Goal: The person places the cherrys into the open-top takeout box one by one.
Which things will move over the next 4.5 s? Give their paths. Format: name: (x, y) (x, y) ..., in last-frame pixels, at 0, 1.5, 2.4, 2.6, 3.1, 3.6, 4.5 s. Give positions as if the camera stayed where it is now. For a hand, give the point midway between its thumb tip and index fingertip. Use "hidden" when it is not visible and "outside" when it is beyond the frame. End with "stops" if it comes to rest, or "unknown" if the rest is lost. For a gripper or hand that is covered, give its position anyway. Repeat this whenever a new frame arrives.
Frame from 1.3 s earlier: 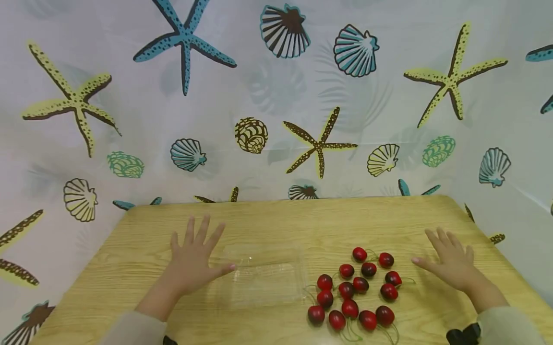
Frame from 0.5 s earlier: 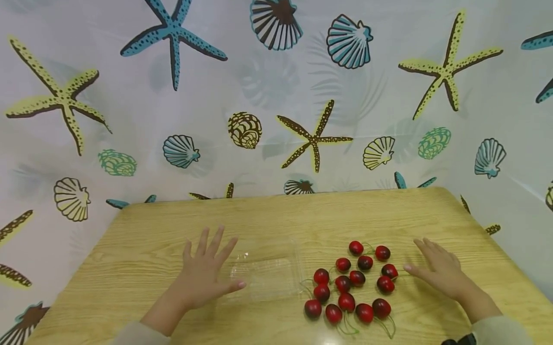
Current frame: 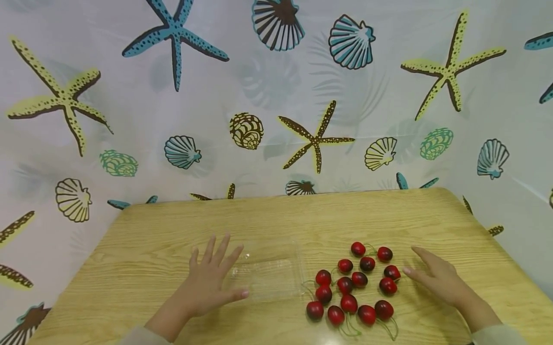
pair of red cherries on a joined stem: (391, 280) (391, 280) (391, 280) (391, 280) (393, 281) (399, 287) (387, 275)
right hand: (380, 247) (376, 255) (378, 260) (380, 261) (381, 261) (385, 260) (376, 251)

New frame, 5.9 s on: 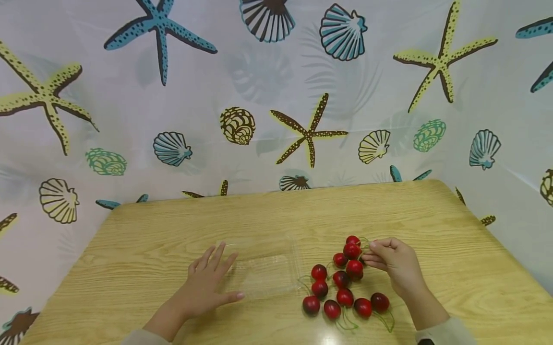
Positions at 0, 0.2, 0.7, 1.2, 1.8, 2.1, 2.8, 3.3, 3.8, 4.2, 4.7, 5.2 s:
pair of red cherries on a joined stem: (353, 260) (348, 258) (332, 258) (317, 259) (298, 261) (294, 261) (279, 264) (269, 263) (262, 265) (257, 267) (252, 270) (249, 273)
right hand: (345, 236) (342, 235) (327, 233) (314, 234) (297, 235) (291, 235) (278, 236) (269, 235) (262, 236) (257, 237) (251, 240) (247, 245)

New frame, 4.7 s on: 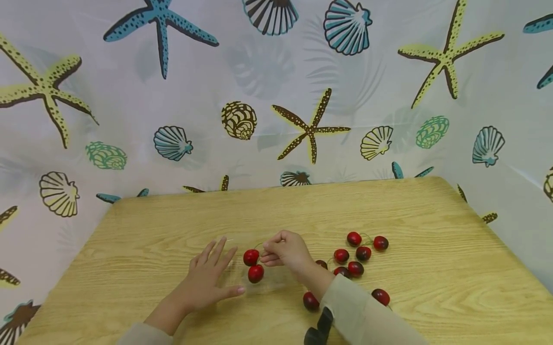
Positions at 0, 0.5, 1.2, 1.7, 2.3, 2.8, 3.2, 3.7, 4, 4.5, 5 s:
pair of red cherries on a joined stem: (253, 265) (250, 269) (247, 271) (243, 271) (242, 276) (233, 276) stops
right hand: (252, 236) (248, 241) (245, 242) (242, 243) (240, 247) (239, 250) (240, 249) (247, 245) (251, 241) (260, 240) (279, 240)

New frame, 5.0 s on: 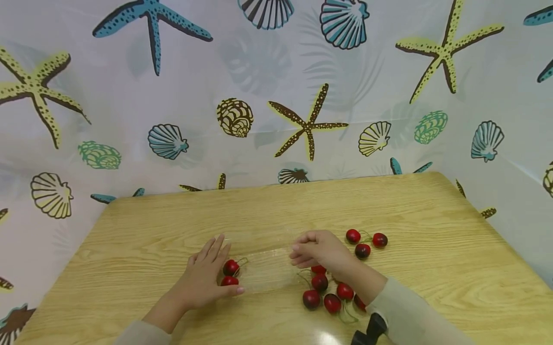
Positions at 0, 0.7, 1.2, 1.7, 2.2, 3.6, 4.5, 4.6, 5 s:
right hand: (277, 239) (302, 242) (314, 244) (324, 249) (338, 257) (373, 274) (372, 290) stops

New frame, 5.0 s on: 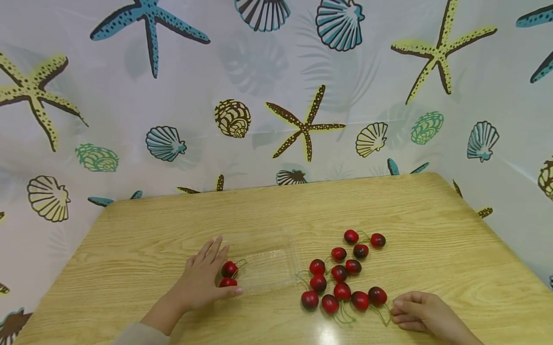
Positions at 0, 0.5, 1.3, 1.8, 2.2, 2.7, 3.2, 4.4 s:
pair of red cherries on a joined stem: (369, 298) (369, 298) (368, 298) (367, 293) (367, 292) (371, 283) (361, 272) (317, 259)
right hand: (366, 290) (366, 297) (362, 296) (359, 289) (359, 284) (361, 271) (353, 262) (315, 252)

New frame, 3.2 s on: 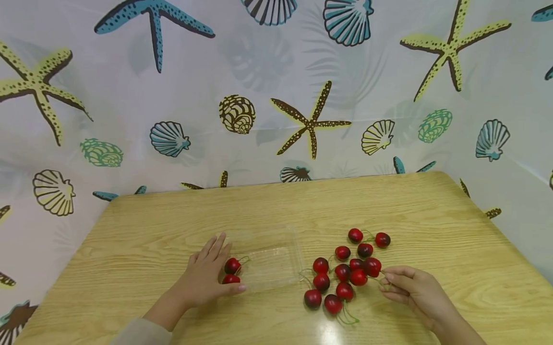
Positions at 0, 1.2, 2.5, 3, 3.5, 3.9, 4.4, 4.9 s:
pair of red cherries on a joined stem: (365, 271) (322, 258) (289, 251) (278, 249) (270, 249) (264, 249) (256, 248) (249, 252)
right hand: (357, 262) (318, 251) (288, 240) (278, 238) (271, 237) (265, 237) (256, 237) (250, 239)

